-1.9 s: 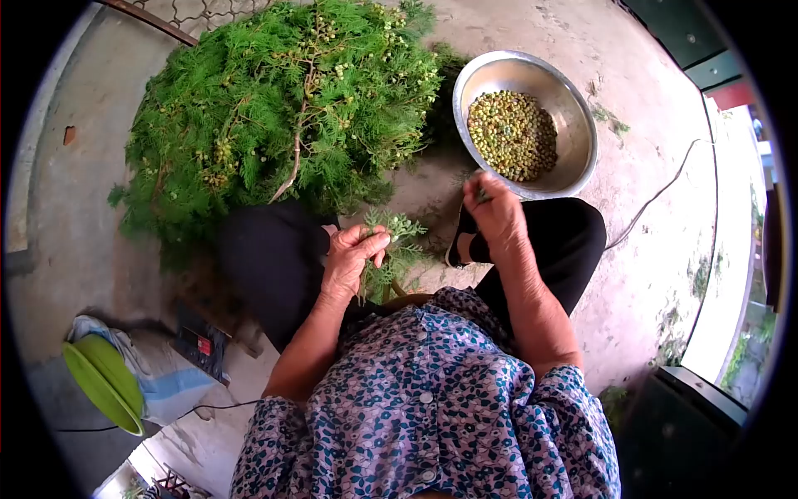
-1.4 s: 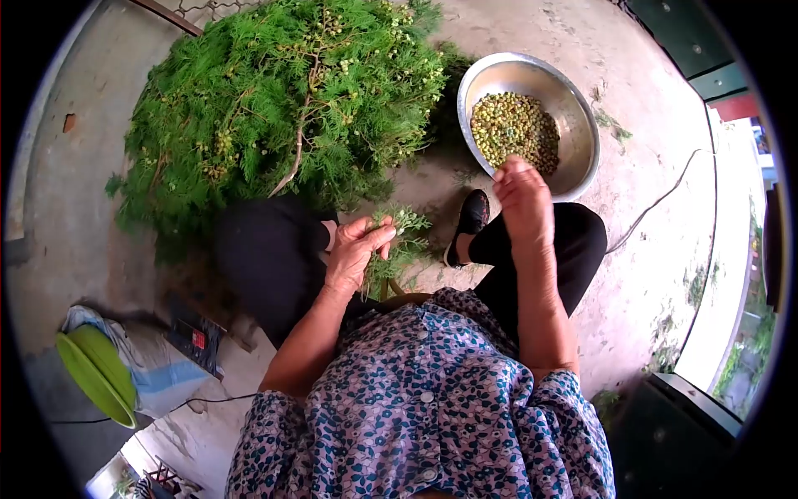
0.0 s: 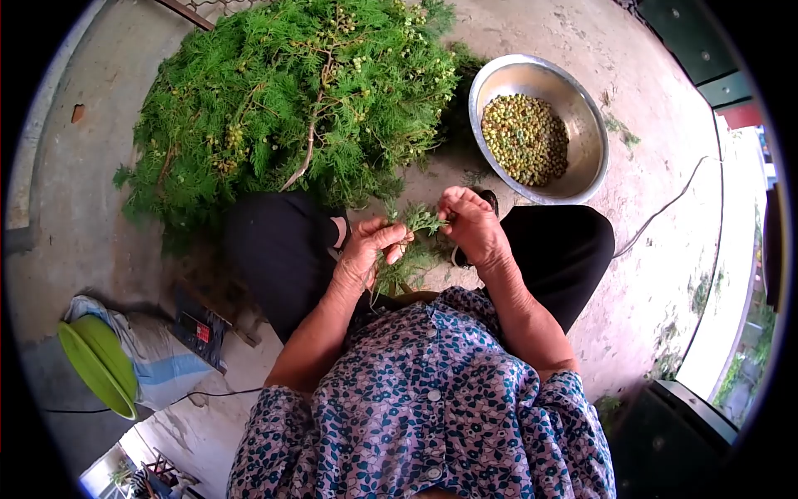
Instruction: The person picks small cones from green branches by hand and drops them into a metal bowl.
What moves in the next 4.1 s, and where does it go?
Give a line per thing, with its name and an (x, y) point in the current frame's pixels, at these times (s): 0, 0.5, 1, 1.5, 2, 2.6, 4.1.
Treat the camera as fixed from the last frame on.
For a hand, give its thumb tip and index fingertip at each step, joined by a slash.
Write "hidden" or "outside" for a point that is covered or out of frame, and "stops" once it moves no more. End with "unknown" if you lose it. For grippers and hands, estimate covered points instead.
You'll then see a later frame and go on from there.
small green cypress sprig: (407, 243) (421, 260) (416, 257) (417, 256) (424, 252) (424, 247) (421, 242)
left hand: (401, 228)/(406, 232) (414, 242)/(417, 248) (411, 237)/(408, 242) (415, 235)/(407, 238) (427, 234)/(423, 235) (427, 226)/(423, 229) (424, 220)/(416, 228)
right hand: (455, 194)/(450, 197) (423, 223)/(417, 231) (434, 222)/(426, 218) (429, 226)/(425, 230) (439, 228)/(432, 228) (437, 221)/(432, 217) (441, 225)/(437, 213)

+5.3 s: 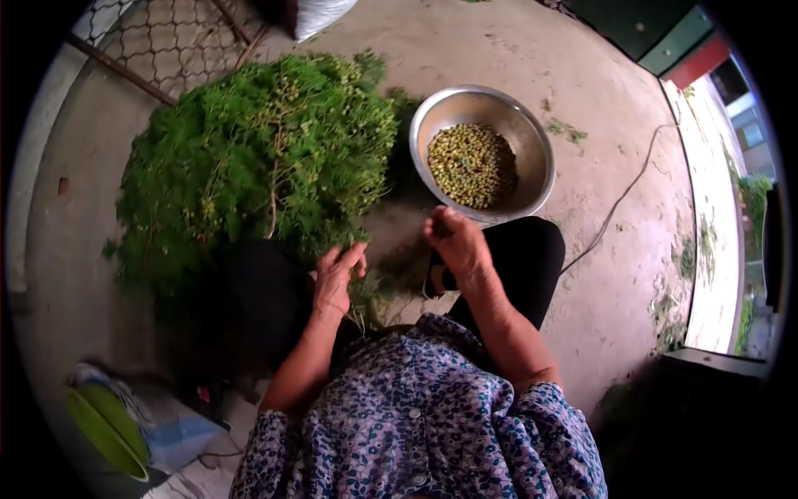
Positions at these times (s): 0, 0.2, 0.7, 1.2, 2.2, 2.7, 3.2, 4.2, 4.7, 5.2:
small green cypress sprig: (357, 272) (353, 273) (366, 281) (374, 280) (351, 280) (517, 195) hidden hidden hidden hidden
left hand: (363, 247)/(361, 252) (353, 247)/(361, 249) (370, 260)/(372, 265) (376, 259)/(377, 266) (307, 237)/(315, 236) (316, 236)/(316, 231) (277, 199)/(281, 194) (250, 151)/(257, 144) (250, 160)/(261, 153) (242, 171)/(252, 165)
right hand: (449, 209)/(441, 211) (519, 159)/(498, 158) (367, 255)/(365, 244) (377, 242)/(379, 245) (375, 287)/(378, 287) (536, 226)/(529, 235) (580, 201)/(576, 194) (420, 215)/(421, 211) (418, 216)/(418, 217) (372, 236)/(371, 228)

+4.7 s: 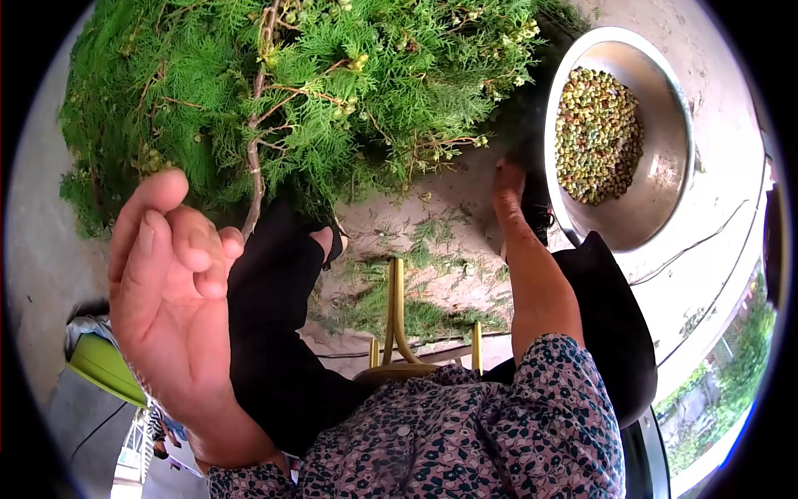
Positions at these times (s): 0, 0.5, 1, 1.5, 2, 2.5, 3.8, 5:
cypress branch with yellow cone clusters: (152, 119) (152, 119) (152, 119) (152, 119) (152, 119) (152, 119) (152, 119) (176, 96)
left hand: (137, 220)/(173, 163) (132, 254)/(156, 210) (115, 285)/(129, 245) (117, 273)/(139, 226) (138, 258)/(170, 199) (164, 307)/(181, 253) (95, 231)/(100, 223) (158, 100)/(163, 102)
right hand: (500, 169)/(499, 170) (426, 167)/(427, 152) (378, 227)/(366, 224) (437, 205)/(436, 203) (466, 257)/(464, 263) (445, 278)/(440, 279) (405, 279)/(392, 245) (238, 322)/(235, 310)

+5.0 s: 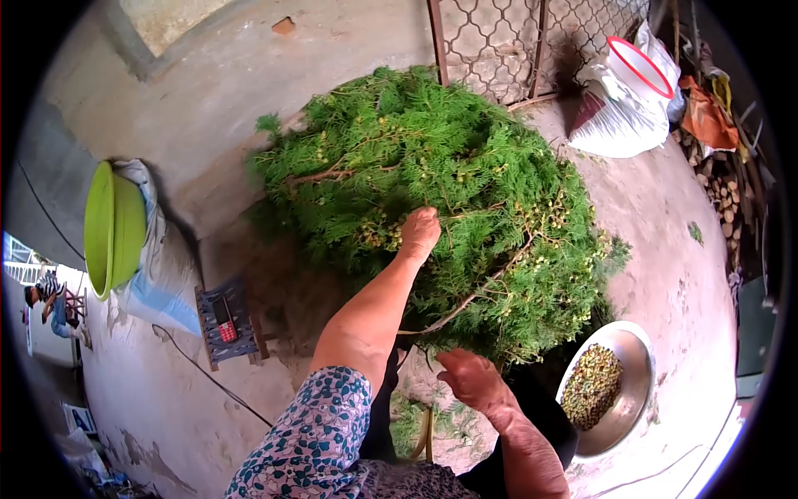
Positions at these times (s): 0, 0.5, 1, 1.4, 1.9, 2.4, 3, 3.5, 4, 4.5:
cypress branch with yellow cone clusters: (426, 220) (450, 236) (467, 221) (496, 236) (496, 236) (496, 236) (496, 236) (496, 236) hidden hidden
large cypress branch with thick reddish stem: (364, 167) (364, 167) (364, 167) (364, 167) (364, 167) (379, 174) (381, 185) (373, 186) (510, 196) (499, 233)
left hand: (435, 219)/(433, 221) (429, 252)/(425, 237) (505, 181)/(493, 178) (482, 195)/(475, 188) (337, 202)/(331, 184) (361, 198)/(366, 178) (363, 206)/(351, 198) (335, 136)/(311, 146) (536, 171)/(516, 167) (369, 210)/(367, 197)
right hand: (440, 373)/(447, 367) (440, 372)/(446, 361) (443, 371)/(435, 358) (443, 374)/(437, 368) (430, 388)/(434, 380) (424, 392)/(421, 374) (423, 385)/(426, 376) (441, 383)/(435, 380) (440, 387)/(430, 372) (428, 397)/(431, 389)

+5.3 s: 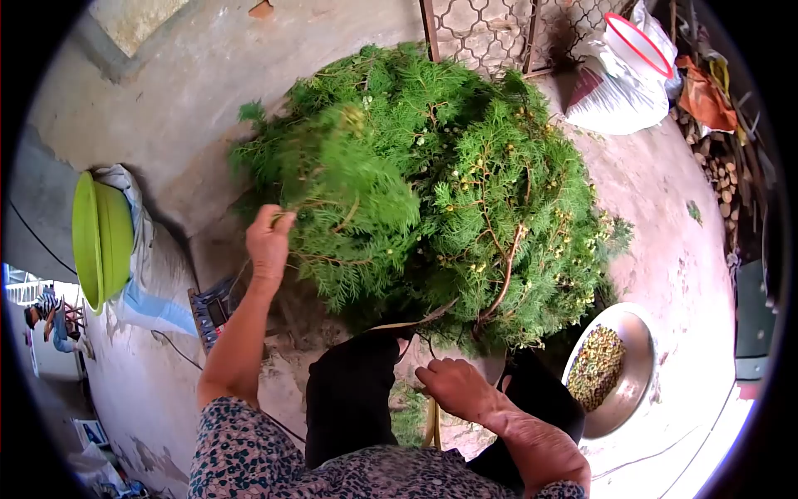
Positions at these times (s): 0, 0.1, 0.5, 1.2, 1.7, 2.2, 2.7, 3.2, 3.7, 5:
feathery cypress branch with thin stem: (343, 206) (337, 190) (509, 122) (504, 191) stops
cypress branch with pale green cones: (300, 214) (300, 214) (300, 214) (279, 199) (284, 193) (295, 207) (300, 204) (422, 299) (485, 303) (489, 285)
left hand: (290, 214)/(283, 215) (278, 199)/(274, 201) (482, 174)/(433, 147) (303, 183)/(298, 187) (288, 169)/(297, 178) (288, 190)/(300, 194) (363, 207)/(373, 218) (556, 233)/(544, 244) (573, 320)/(568, 315) (504, 266)/(501, 260)
right hand: (432, 386)/(429, 381) (432, 387)/(428, 382) (427, 393)/(431, 380) (453, 389)/(443, 374) (456, 378)/(450, 361) (450, 386)/(445, 368) (450, 397)/(451, 384) (539, 343)/(542, 325) (589, 297)/(577, 284) (564, 295)/(565, 288)

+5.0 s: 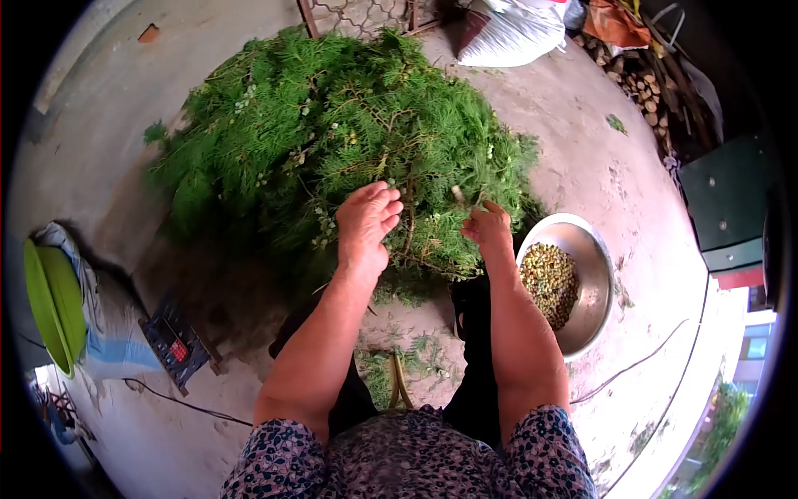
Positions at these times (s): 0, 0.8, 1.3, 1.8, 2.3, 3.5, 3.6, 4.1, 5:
cypress branch with pale green cones: (389, 218) (379, 228) (389, 241) (429, 232) (451, 228) (491, 315) (486, 314) (484, 302) (460, 283)
left hand: (386, 189)/(384, 185) (316, 173)/(318, 170) (396, 186)/(397, 183) (465, 187)/(466, 178) (500, 191)/(497, 203) (511, 310)/(509, 311) (500, 311)/(495, 314) (504, 314)/(498, 316) (497, 294)/(496, 299)
right hand: (473, 211)/(474, 205) (415, 266)/(423, 264) (427, 228)/(419, 232) (472, 225)/(466, 228) (526, 204)/(522, 197) (526, 330)/(523, 325) (526, 327)/(518, 333) (519, 317)/(513, 312) (456, 346)/(461, 333)

